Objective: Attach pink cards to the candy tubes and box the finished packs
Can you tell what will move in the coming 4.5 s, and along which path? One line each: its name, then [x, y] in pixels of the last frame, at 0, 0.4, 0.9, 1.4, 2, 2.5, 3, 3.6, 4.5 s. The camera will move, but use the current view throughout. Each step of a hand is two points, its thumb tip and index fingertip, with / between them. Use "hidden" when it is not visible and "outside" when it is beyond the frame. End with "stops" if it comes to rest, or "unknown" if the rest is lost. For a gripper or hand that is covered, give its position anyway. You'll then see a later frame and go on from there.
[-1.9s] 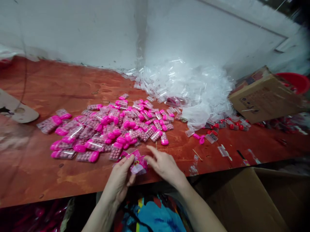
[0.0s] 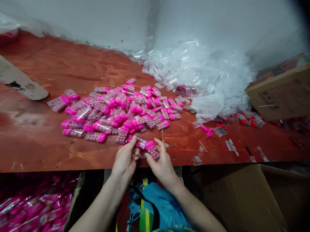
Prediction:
pink-capped candy tube: [153, 150] [150, 153] [148, 154] [158, 149] [162, 141] [163, 144] [156, 154] [158, 154] [155, 155]
pink printed card sleeve: [140, 144] [143, 145] [141, 146] [145, 149] [148, 144] [146, 149] [145, 147] stops
left hand: [138, 136]/[136, 145] [142, 139]/[139, 149] [141, 140]/[143, 148] [145, 144]/[141, 151] [155, 150]/[149, 159] [144, 144]/[139, 150] [142, 144]/[139, 151] [143, 144]/[139, 151] [147, 147]/[145, 158]
right hand: [147, 155]/[154, 139] [145, 158]/[151, 142] [145, 161]/[148, 143] [153, 152]/[159, 139] [155, 145]/[163, 133] [161, 146]/[162, 137] [153, 156]/[156, 144] [154, 156]/[158, 145] [151, 159]/[156, 145]

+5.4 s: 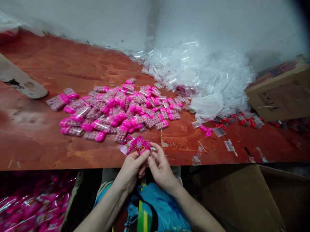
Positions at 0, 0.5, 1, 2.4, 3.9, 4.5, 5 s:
pink-capped candy tube: [146, 149] [140, 149] hidden hidden hidden hidden hidden
pink-capped candy tube: [162, 124] [162, 124] [162, 124] [162, 124] [156, 148] [151, 151] [154, 153]
pink printed card sleeve: hidden hidden [142, 149] [148, 143] [139, 143] [142, 143] [142, 143]
left hand: [149, 150]/[150, 159] [143, 151]/[143, 160] [38, 195]/[47, 193] [152, 142]/[148, 151] [139, 138]/[135, 145] [144, 141]/[143, 149] [149, 145]/[143, 160]
right hand: [149, 156]/[149, 144] [143, 161]/[144, 147] [146, 154]/[145, 144] [153, 142]/[147, 137] [155, 147]/[156, 139] [148, 153]/[149, 143] [150, 157]/[154, 141]

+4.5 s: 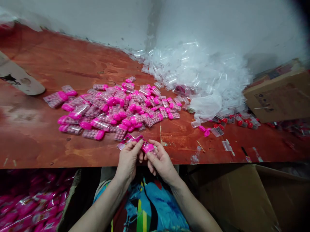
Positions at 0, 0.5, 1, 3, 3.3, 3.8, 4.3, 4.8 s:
pink printed card sleeve: [124, 142] [124, 142] [124, 142] [131, 149] [137, 146] [141, 144] [142, 140] [135, 140]
left hand: [144, 140]/[142, 148] [149, 144]/[142, 159] [151, 148]/[150, 157] unknown
right hand: [147, 152]/[148, 142] [149, 156]/[154, 140] [149, 159]/[149, 143] [136, 151]/[131, 147] [142, 150]/[135, 146] [144, 143]/[145, 135] [145, 140]/[144, 133] [140, 122]/[136, 116]

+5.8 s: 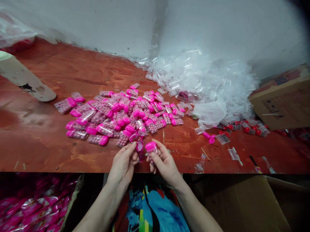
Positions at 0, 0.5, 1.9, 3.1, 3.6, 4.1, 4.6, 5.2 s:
pink printed card sleeve: [139, 148] [142, 146] [145, 148] [142, 151] [133, 161] hidden hidden hidden
pink-capped candy tube: [152, 150] [152, 150] [152, 156] [147, 153] [132, 160] hidden hidden hidden
pink printed card sleeve: hidden hidden hidden hidden [137, 149] [136, 154] [138, 153] [141, 155]
left hand: [139, 143]/[135, 148] [141, 146]/[140, 152] [150, 151]/[151, 163] [153, 156]/[153, 171] [136, 166]/[137, 174] [55, 198]/[61, 192] [138, 156]/[139, 156] [137, 158]/[140, 150]
right hand: [152, 153]/[151, 141] [151, 153]/[153, 142] [151, 160]/[151, 152] [154, 158]/[153, 147] [140, 169]/[138, 157] [139, 152]/[137, 147] [145, 152]/[140, 145] [154, 147]/[155, 139]

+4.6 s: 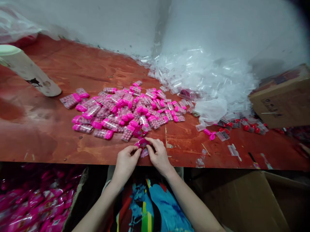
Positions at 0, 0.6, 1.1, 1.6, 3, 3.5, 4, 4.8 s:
pink printed card sleeve: [142, 146] [145, 149] [155, 142] [153, 144] [145, 145] [130, 144] [123, 142] [125, 133]
pink-capped candy tube: hidden hidden [154, 123] [154, 123] [154, 123] [154, 123] [154, 123] [155, 131]
pink printed card sleeve: hidden [154, 138] [152, 156] [153, 158] [146, 157] stops
pink printed card sleeve: [141, 133] [141, 133] [141, 133] [141, 133] [141, 133] [142, 135] [142, 140] [148, 143]
left hand: [142, 149]/[143, 150] [141, 151]/[144, 144] [153, 144]/[154, 146] [155, 145]/[150, 155] [145, 145]/[143, 152] [129, 143]/[127, 148] [122, 140]/[120, 147] [122, 133]/[121, 141]
right hand: [149, 145]/[144, 139] [157, 141]/[158, 133] [156, 143]/[159, 133] [157, 144]/[155, 136] [149, 148]/[150, 138] [151, 134]/[146, 130] [146, 136]/[145, 130] [154, 134]/[155, 127]

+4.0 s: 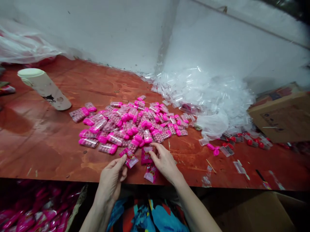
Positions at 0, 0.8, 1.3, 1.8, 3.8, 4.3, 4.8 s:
pink printed card sleeve: [129, 158] [132, 149] [136, 150] [138, 157] [125, 179] [133, 174] [133, 171]
pink-capped candy tube: [158, 137] [160, 146] [154, 157] [148, 163] [134, 179] [140, 174] [142, 171]
pink printed card sleeve: [147, 155] [154, 159] hidden hidden hidden hidden hidden
left hand: [128, 156]/[126, 163] [130, 149]/[127, 157] [136, 151]/[134, 158] [143, 155]/[142, 170] [130, 186]/[135, 186] [141, 184]/[143, 194] [137, 178]/[140, 176]
right hand: [152, 151]/[150, 145] [160, 150]/[160, 143] [156, 159]/[157, 156] [148, 166]/[150, 160] unknown

